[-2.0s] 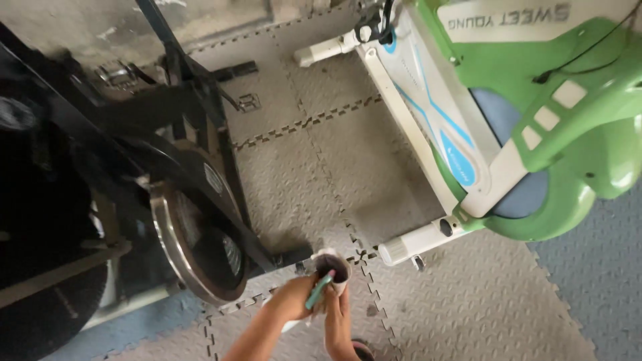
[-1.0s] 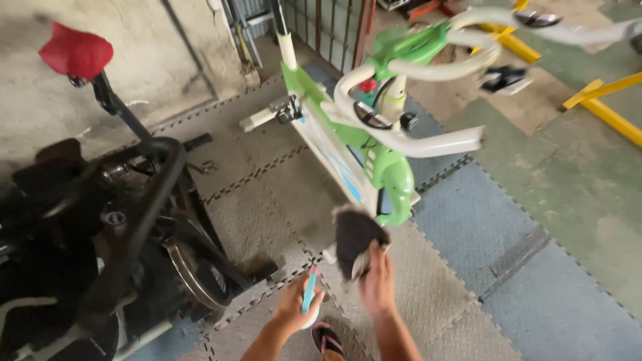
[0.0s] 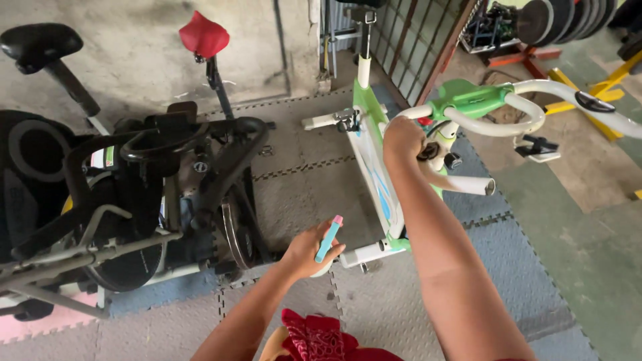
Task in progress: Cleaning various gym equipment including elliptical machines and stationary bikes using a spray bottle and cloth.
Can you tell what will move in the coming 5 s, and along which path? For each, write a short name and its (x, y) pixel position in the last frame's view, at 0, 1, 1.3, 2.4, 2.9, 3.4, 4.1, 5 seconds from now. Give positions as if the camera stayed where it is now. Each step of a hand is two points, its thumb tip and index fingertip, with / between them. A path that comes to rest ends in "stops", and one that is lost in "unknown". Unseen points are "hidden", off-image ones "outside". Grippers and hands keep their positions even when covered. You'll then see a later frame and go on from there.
white spray bottle with blue and pink trigger head: (324, 251) (387, 183) (379, 184) (449, 206) (485, 239) (468, 221) (475, 218) (513, 221)
dark and beige cleaning cloth: (409, 135) (477, 151) (481, 163) (486, 203) (578, 195) (474, 135) (462, 129) (510, 125)
left hand: (342, 248)/(339, 224) (400, 184)/(409, 166) (394, 186)/(406, 164) (469, 192)/(465, 178) (500, 234)/(513, 215) (485, 222)/(501, 201) (488, 217)/(504, 191) (512, 211)/(521, 193)
right hand: (397, 127)/(402, 123) (447, 154)/(451, 134) (442, 155)/(447, 150) (462, 212)/(452, 198) (601, 199)/(588, 191) (455, 134)/(474, 124) (443, 127)/(461, 132) (518, 130)/(509, 121)

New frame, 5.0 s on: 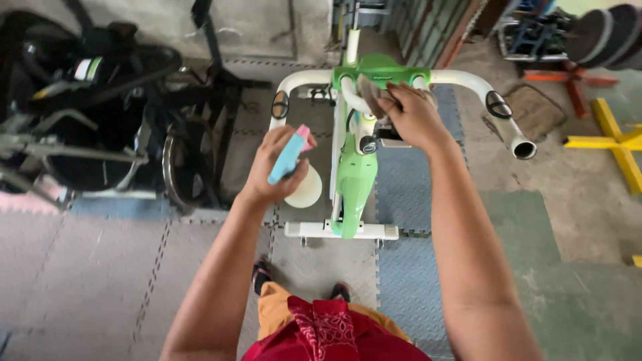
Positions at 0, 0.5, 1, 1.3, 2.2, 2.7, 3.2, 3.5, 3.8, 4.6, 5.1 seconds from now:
white spray bottle with blue and pink trigger head: (296, 171) (290, 171) (291, 164) (289, 169) (298, 167) (296, 181) (345, 176) (344, 158) (347, 146) (351, 143) (359, 142)
dark and beige cleaning cloth: (381, 98) (375, 107) (359, 122) (352, 125) (401, 80) (400, 96) (406, 95) (404, 96) (415, 99) (398, 92) (389, 77)
left hand: (302, 163)/(310, 146) (293, 162)/(298, 145) (297, 158)/(299, 143) (297, 162)/(297, 148) (301, 161)/(302, 144) (301, 170)/(304, 150) (351, 160)/(354, 142) (357, 150)/(359, 120) (364, 146)/(368, 109) (363, 144)/(363, 108) (371, 129)/(363, 92)
right hand: (382, 103)/(386, 96) (368, 116)/(378, 97) (336, 113)/(350, 109) (333, 90)/(342, 101) (414, 89)/(416, 76) (414, 100)/(413, 89) (419, 98)/(416, 91) (416, 99)/(418, 93) (422, 96)/(433, 96) (403, 99)/(400, 80) (396, 81)/(391, 66)

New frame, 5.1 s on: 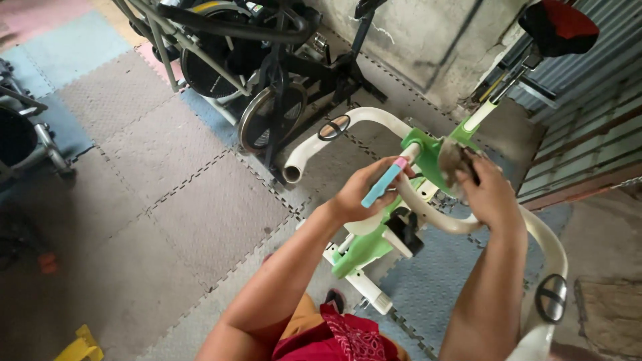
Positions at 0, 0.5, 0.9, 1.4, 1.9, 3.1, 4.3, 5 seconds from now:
white spray bottle with blue and pink trigger head: (374, 201) (374, 205) (370, 201) (378, 198) (387, 200) (338, 312) (309, 343) (331, 335)
dark and beige cleaning cloth: (457, 162) (448, 152) (448, 146) (456, 157) (474, 161) (397, 325) (390, 226) (371, 213)
left hand: (394, 197)/(410, 162) (390, 198)/(407, 166) (385, 195)/(400, 168) (396, 195)/(405, 163) (407, 197)/(411, 167) (356, 310)/(350, 301) (319, 344)/(318, 322) (343, 336)/(340, 313)
right hand: (461, 171)/(468, 154) (448, 159)/(447, 140) (448, 153)/(457, 146) (452, 170)/(454, 147) (466, 168)/(478, 157) (417, 321)/(399, 307) (383, 248)/(377, 228) (368, 214)/(373, 200)

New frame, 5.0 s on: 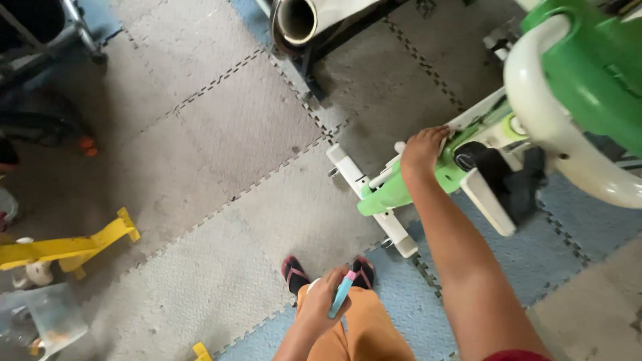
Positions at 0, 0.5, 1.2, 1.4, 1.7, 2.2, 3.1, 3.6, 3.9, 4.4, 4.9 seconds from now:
white spray bottle with blue and pink trigger head: (333, 295) (339, 293) (353, 292) (353, 292) (353, 288) (360, 290) (344, 349) (310, 333) (305, 314) (308, 282) (310, 292)
dark and beige cleaning cloth: (416, 146) (390, 170) (463, 202) (448, 184) (429, 191) (406, 201) (427, 230) (395, 202) (383, 198) (383, 196) (371, 203)
left hand: (348, 299)/(349, 272) (355, 299)/(358, 274) (367, 301)/(372, 271) (367, 301)/(376, 272) (367, 297)/(377, 266) (375, 296)/(376, 268) (362, 349)/(354, 322) (326, 330)/(318, 308) (320, 312)/(314, 290) (321, 280)/(318, 265) (324, 295)/(320, 274)
right hand: (411, 147)/(424, 130) (373, 186)/(379, 180) (474, 211)/(469, 201) (435, 167)/(439, 162) (439, 170)/(424, 159) (427, 181)/(416, 176) (412, 256)/(413, 231) (387, 213)/(379, 203) (376, 206)/(370, 192) (379, 209)/(376, 193) (370, 209)/(375, 198)

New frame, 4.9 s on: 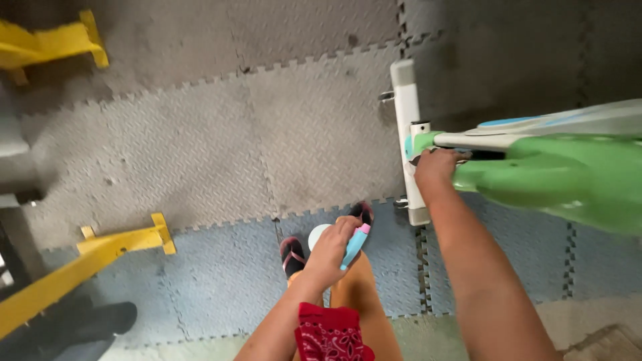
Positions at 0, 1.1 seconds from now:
white spray bottle with blue and pink trigger head: (341, 244) (381, 316)
dark and beige cleaning cloth: (429, 157) (454, 310)
left hand: (357, 251)/(360, 225) (411, 333)/(427, 307)
right hand: (427, 164)/(435, 153) (493, 318)/(463, 304)

